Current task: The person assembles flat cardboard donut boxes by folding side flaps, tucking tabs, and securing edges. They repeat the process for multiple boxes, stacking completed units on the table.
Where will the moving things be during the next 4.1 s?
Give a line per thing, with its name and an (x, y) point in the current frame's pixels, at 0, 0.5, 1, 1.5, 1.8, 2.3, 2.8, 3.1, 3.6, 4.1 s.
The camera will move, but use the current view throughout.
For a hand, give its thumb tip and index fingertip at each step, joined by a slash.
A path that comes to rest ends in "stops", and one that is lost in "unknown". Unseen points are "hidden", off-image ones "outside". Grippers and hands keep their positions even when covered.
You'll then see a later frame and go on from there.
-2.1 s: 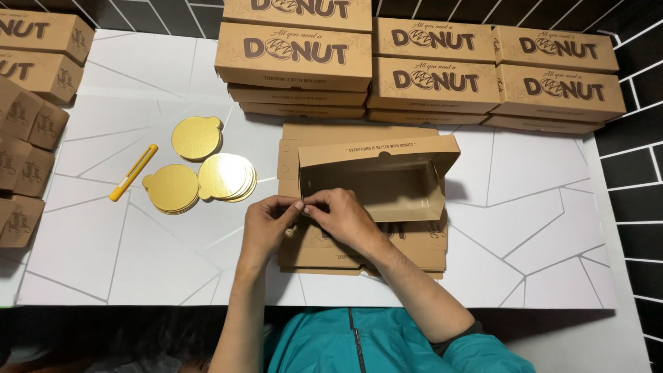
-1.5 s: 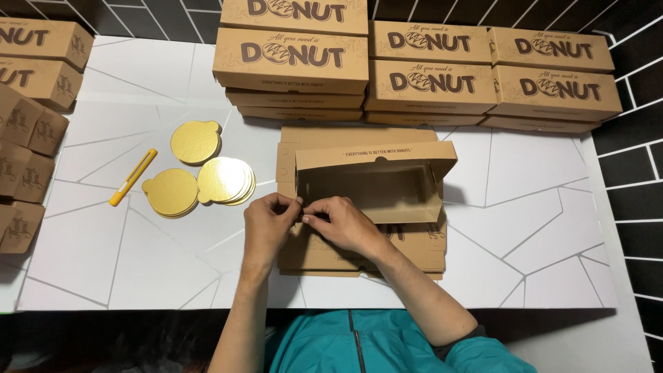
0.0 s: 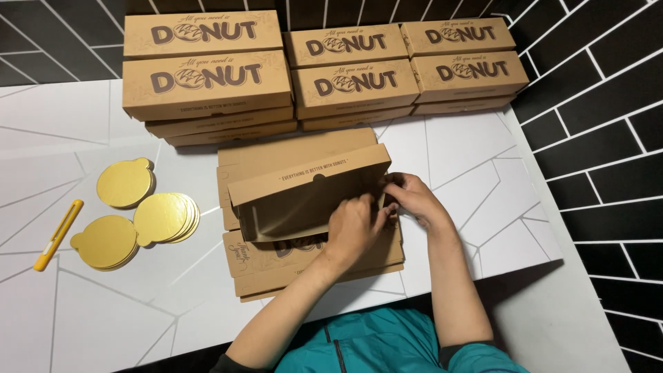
left hand: (386, 214)/(369, 206) (384, 204)/(371, 194) (395, 197)/(373, 196) (388, 184)/(374, 195) (383, 188)/(368, 195) (374, 203)/(361, 205) (377, 187)/(366, 192) (374, 198)/(361, 205) (375, 193)/(359, 201) (377, 184)/(363, 198)
right hand: (381, 189)/(378, 186) (380, 197)/(379, 197) (373, 190)/(371, 198) (373, 189)/(374, 200) (376, 187)/(378, 197) (375, 189)/(377, 196) (366, 194)/(373, 199) (369, 191)/(374, 196) (371, 192)/(376, 194) (374, 193)/(377, 196)

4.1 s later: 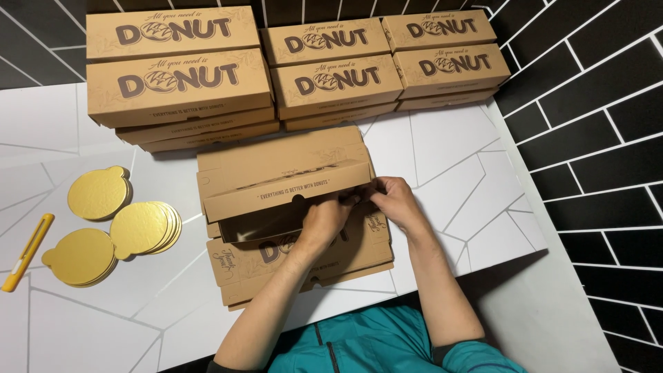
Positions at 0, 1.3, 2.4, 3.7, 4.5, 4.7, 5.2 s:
left hand: (363, 186)/(349, 200) (365, 206)/(348, 211) (230, 219)/(216, 197) (216, 245)/(222, 196) (229, 241)/(226, 207) (227, 240)/(225, 208) (224, 246)/(222, 209)
right hand: (360, 193)/(364, 196) (371, 202)/(367, 201) (372, 193)/(361, 185) (377, 201)/(351, 164) (364, 210)/(357, 170) (362, 209)/(356, 169) (365, 207)/(356, 178)

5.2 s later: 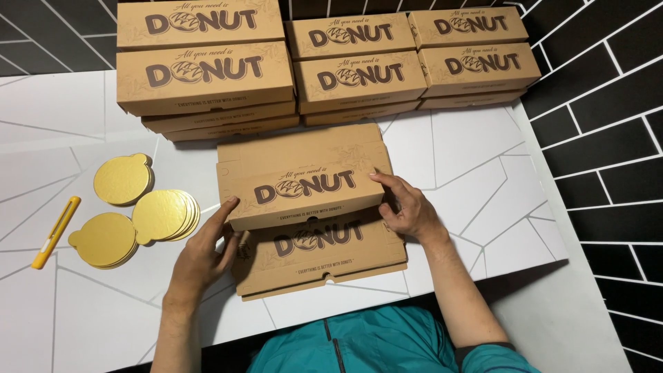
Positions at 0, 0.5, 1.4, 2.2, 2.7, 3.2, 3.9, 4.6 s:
left hand: (236, 236)/(236, 200) (245, 236)/(240, 206) (250, 236)/(242, 205) (253, 236)/(242, 203) (251, 234)/(243, 202) (252, 237)/(244, 203) (261, 234)/(247, 203) (295, 224)/(289, 187)
right hand: (379, 205)/(371, 175) (373, 205)/(373, 176) (385, 205)/(376, 186) (384, 204)/(377, 183) (384, 207)/(376, 183) (383, 204)/(380, 188) (375, 215)/(375, 199) (312, 227)/(305, 189)

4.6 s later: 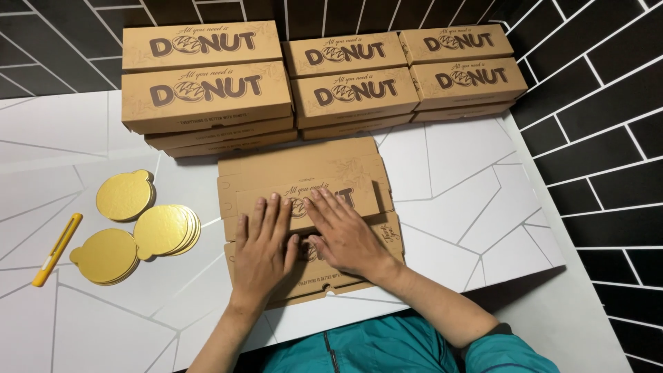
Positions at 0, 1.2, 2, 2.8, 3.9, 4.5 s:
folded brown cardboard donut box: (307, 207) (365, 41) (344, 44) stops
flat cardboard donut box blank: (309, 242) (309, 242) (309, 242) (330, 226) (353, 237) (314, 233)
left hand: (296, 237)/(289, 200) (297, 180)/(291, 152) (308, 201)/(304, 175) (301, 298)/(299, 269) (229, 276)/(235, 267) (223, 166)/(208, 171)
right hand: (312, 240)/(305, 202) (415, 80)/(427, 39) (393, 69)/(400, 32) (361, 287)/(349, 249) (417, 233)/(404, 220) (385, 161)/(388, 142)

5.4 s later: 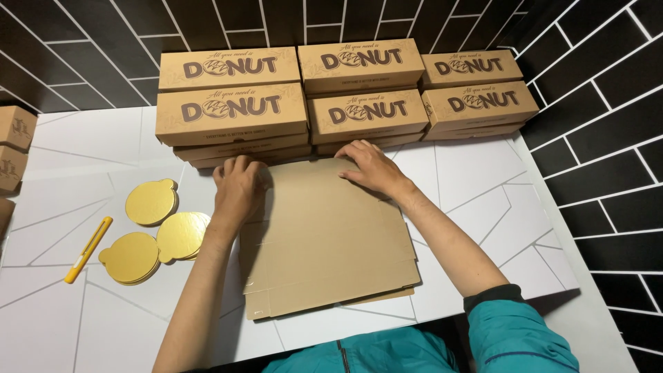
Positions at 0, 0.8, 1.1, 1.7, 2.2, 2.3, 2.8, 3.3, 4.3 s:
left hand: (259, 191)/(262, 170) (286, 197)/(287, 189) (313, 204)/(306, 180) (297, 204)/(271, 178) (290, 207)/(256, 180) (281, 208)/(252, 173) (273, 209)/(260, 166) (265, 193)/(259, 173) (258, 215)/(255, 208)
right hand: (341, 177)/(340, 157) (344, 182)/(340, 175) (322, 203)/(321, 176) (356, 193)/(360, 165) (364, 188)/(370, 165) (373, 176)/(370, 163) (368, 179)/(368, 155) (375, 195)/(373, 166) (375, 204)/(375, 191)

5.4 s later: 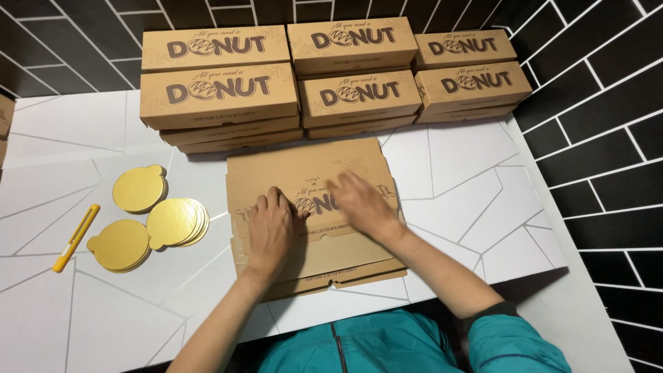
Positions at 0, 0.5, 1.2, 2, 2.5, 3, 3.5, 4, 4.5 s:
flat cardboard donut box blank: (314, 224) (317, 220) (318, 220) (322, 222) (318, 214) (319, 205) (314, 204) (314, 195) (312, 193)
left hand: (304, 213)/(280, 197) (300, 224)/(294, 192) (297, 229)/(294, 191) (282, 261)/(255, 196) (251, 191)/(228, 163) (255, 175)/(213, 153) (310, 275)/(308, 255) (294, 244)/(298, 238) (300, 247)/(310, 236)
right hand: (342, 203)/(328, 187) (316, 222)/(308, 190) (336, 215)/(338, 182) (371, 243)/(370, 183) (378, 175)/(389, 138) (364, 164)/(391, 124) (351, 270)/(346, 243) (346, 233)/(340, 221) (345, 232)/(340, 227)

